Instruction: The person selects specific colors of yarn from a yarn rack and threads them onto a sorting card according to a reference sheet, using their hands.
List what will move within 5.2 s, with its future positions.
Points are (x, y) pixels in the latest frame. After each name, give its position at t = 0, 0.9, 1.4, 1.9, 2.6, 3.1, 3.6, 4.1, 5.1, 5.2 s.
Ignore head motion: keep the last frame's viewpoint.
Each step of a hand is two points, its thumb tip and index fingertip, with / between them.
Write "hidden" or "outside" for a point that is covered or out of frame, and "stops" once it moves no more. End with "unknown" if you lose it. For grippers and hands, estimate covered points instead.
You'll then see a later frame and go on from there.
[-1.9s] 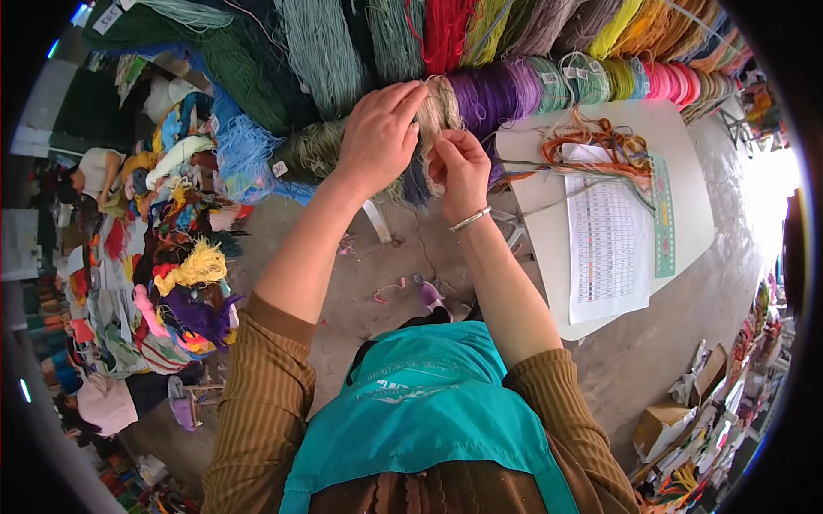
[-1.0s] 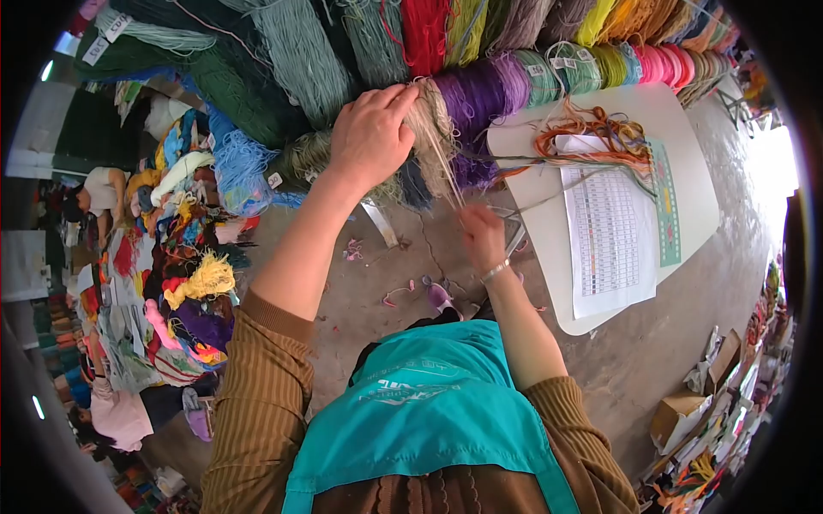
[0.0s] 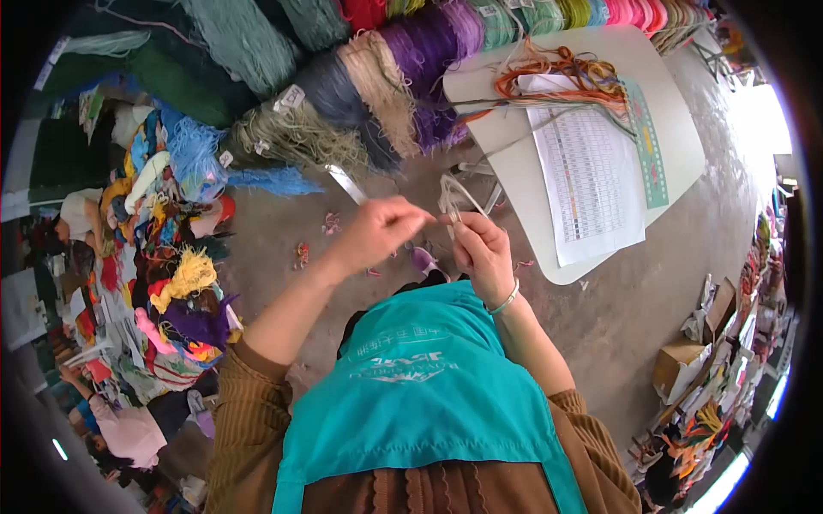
beige yarn strands: (453, 199) (436, 219) (435, 215) (435, 214) (412, 121) (412, 109) (425, 143) (454, 202) (709, 299) (724, 300)
left hand: (417, 219)/(427, 218) (426, 223)/(435, 218) (434, 226)/(442, 219) (427, 223)/(436, 216) (367, 73)/(379, 39) (366, 73)/(378, 39) unknown
right hand: (459, 228)/(444, 222) (453, 227)/(440, 226) (450, 223)/(440, 225) (442, 225)/(436, 232) (408, 123)/(408, 120) (413, 109)/(415, 110) (429, 147)/(429, 145) (495, 247)/(495, 249) (723, 310)/(720, 313) (730, 307)/(727, 311)

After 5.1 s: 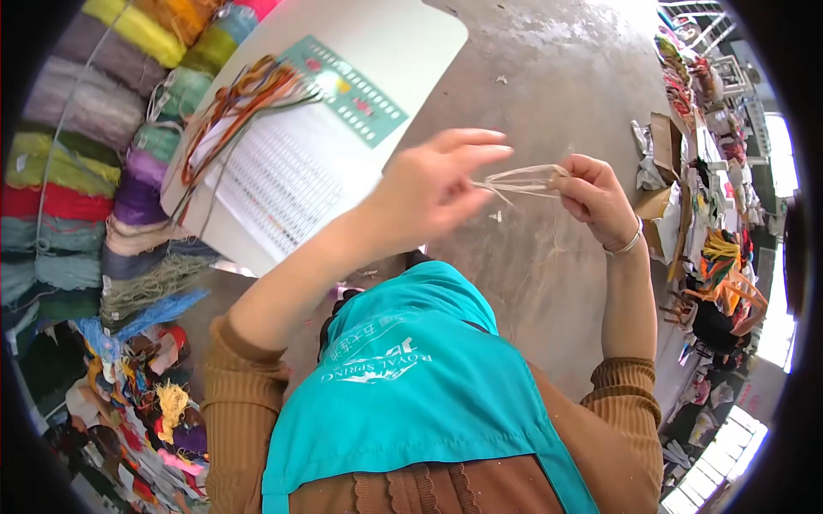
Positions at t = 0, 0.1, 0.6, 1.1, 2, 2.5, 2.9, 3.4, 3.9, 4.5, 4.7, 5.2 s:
beige yarn strands: (517, 182) (539, 168) (543, 104) (533, 85) (348, 106) (360, 103) (354, 109) (324, 132) (343, 115) (337, 96) (286, 147) (302, 160)
left hand: (473, 194)/(500, 150) (539, 185)/(560, 142) (544, 104)/(538, 114) (539, 66)/(522, 74) (332, 83)/(343, 92) (316, 98)/(320, 100) (325, 102)/(325, 100) (301, 117)/(307, 119) (317, 96)/(332, 102) (295, 99)/(301, 103) (209, 187)/(211, 195) (274, 163)/(258, 154)
right hand: (558, 178)/(557, 185) (567, 166)/(565, 175) (579, 96)/(574, 102) (554, 75)/(548, 80) (346, 80)/(342, 75) (338, 86)/(338, 85) (337, 90)/(337, 87) (333, 94)/(330, 87) (318, 95)/(327, 90) (314, 84)/(322, 88) stops

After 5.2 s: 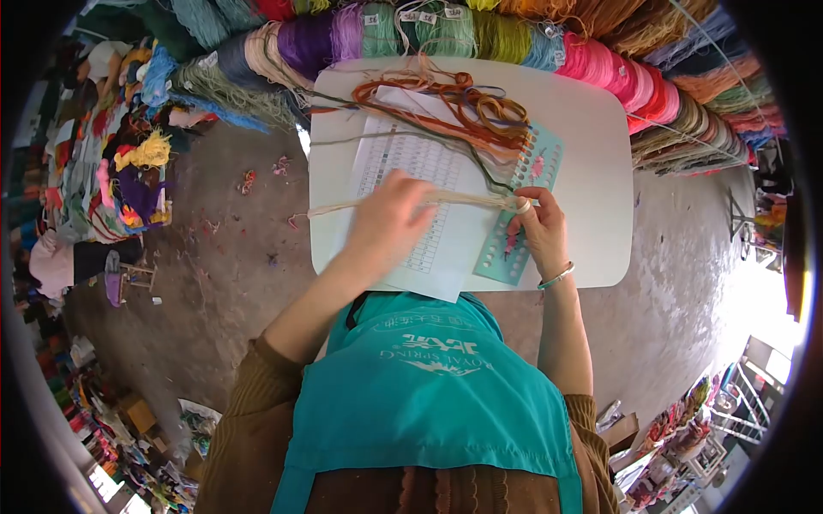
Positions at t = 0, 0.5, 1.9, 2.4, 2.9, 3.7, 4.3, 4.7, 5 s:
beige yarn strands: (440, 197) (388, 208) (396, 199) stops
teal yarn sorting card: (519, 204) (518, 202) (511, 199) (506, 194) (495, 182) (481, 174) (485, 180) (498, 186) (502, 187)
left hand: (426, 208)/(427, 185) (470, 211)/(466, 208) (316, 133)/(318, 126) (282, 60)/(277, 57) (285, 61)/(278, 58) (286, 57)/(283, 58) (238, 67)/(243, 43) (225, 69)/(221, 40) (229, 69)/(225, 41)
right hand: (516, 198)/(516, 196) (520, 209)/(519, 197) (519, 202)/(519, 195) (520, 200)/(519, 196) (510, 204)/(509, 201) (464, 208)/(462, 205) (471, 217)/(470, 214) (494, 231)/(492, 227) (504, 234)/(501, 230)

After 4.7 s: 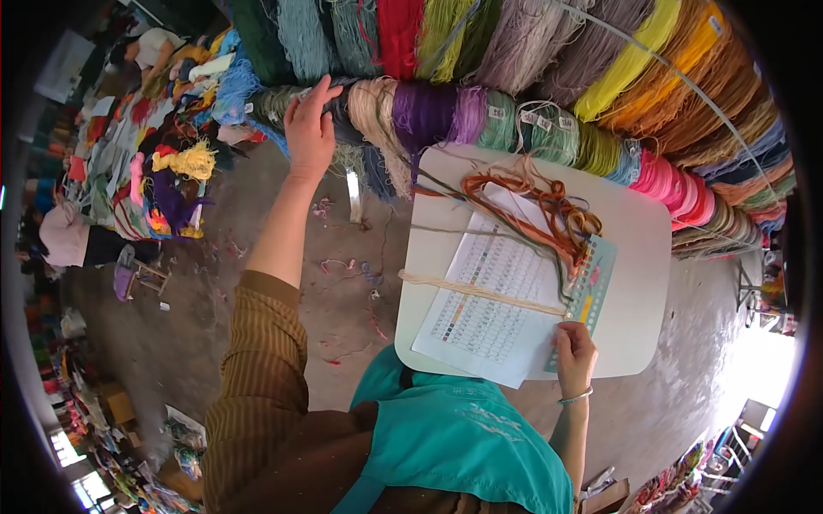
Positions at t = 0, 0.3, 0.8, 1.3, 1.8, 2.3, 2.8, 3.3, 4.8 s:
purple yarn strand: hidden hidden hidden hidden hidden (443, 118) (459, 171) (483, 203) (610, 436)
left hand: (326, 115)/(332, 81) (331, 115)/(336, 83) (413, 142)/(426, 115) (436, 135)/(443, 114) (447, 124)/(444, 122) (432, 128)/(430, 127) (448, 170)/(450, 169) (454, 137)/(478, 92) (456, 129)/(477, 88)
right hand: (563, 332)/(561, 328) (570, 336)/(568, 332) (557, 326)/(556, 323) (552, 330)/(551, 327) (554, 330)/(552, 327) (548, 273)/(546, 268) (454, 175)/(451, 161) (499, 238)/(490, 241) (615, 444)/(607, 440)

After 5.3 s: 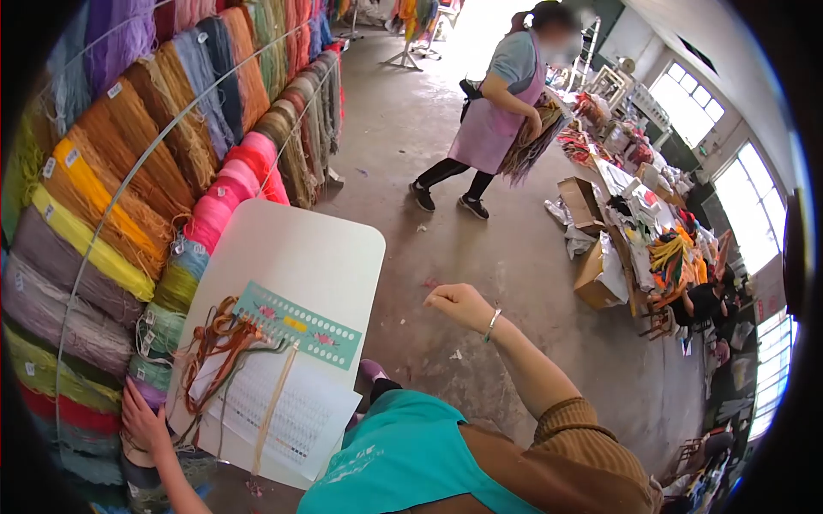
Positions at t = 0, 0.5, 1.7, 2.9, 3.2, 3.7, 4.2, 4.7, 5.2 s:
purple yarn strand: (424, 303) (441, 305) (434, 240) (311, 335) (298, 335) (295, 334) (297, 332) (296, 333) (298, 339)
left hand: (155, 407)/(124, 379) (154, 409)/(123, 379) (401, 271)/(405, 251) (314, 356)/(319, 354) (302, 358)/(301, 353) (302, 345)/(307, 341) (302, 342)/(305, 341) (300, 341)/(305, 339) (302, 347)/(312, 346)
right hand: (432, 300)/(430, 304) (444, 305)/(441, 307) (448, 235)/(439, 244) (322, 337)/(317, 335) (308, 334)/(307, 332) (307, 330)/(304, 329) (306, 330)/(304, 328) (307, 332)/(304, 330) (300, 344)/(301, 332)

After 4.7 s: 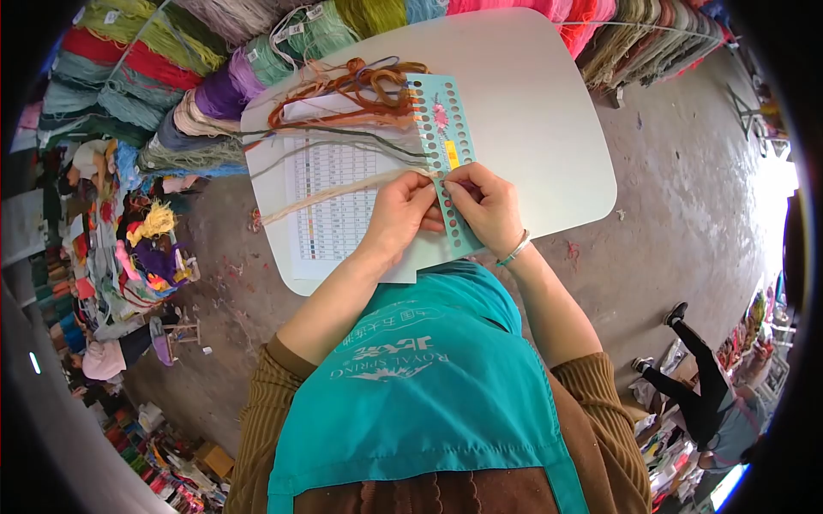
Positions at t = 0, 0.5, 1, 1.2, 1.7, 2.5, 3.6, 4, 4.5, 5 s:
beige yarn strands: (342, 190) (342, 190) (342, 190) (342, 190) (342, 190) (342, 125) (350, 97) stops
purple yarn strand: (438, 182) (434, 192) (419, 176) (337, 197) (295, 208) stops
teal yarn sorting card: (450, 157) (440, 157) (433, 160) (433, 159) (431, 159) (448, 144) (461, 133) (466, 129) (461, 124) (415, 121)
printed reference sheet: (345, 190) (345, 190) (345, 190) (345, 190) (345, 190) (345, 190) (337, 198) (336, 196) (331, 198) (325, 199)
left hand: (434, 184)/(442, 186) (428, 197)/(438, 205) (412, 179)/(412, 194) (268, 207)/(260, 223) (251, 252)/(236, 239) (233, 127)/(237, 126) (308, 217)/(311, 193) (310, 219)/(315, 194) (310, 224)/(312, 201) (274, 51)/(265, 27)
right hand: (451, 187)/(452, 180) (431, 187)/(447, 177) (436, 171)/(442, 165) (438, 176)/(444, 166) (434, 182)/(445, 163) (442, 182)/(468, 140) unknown

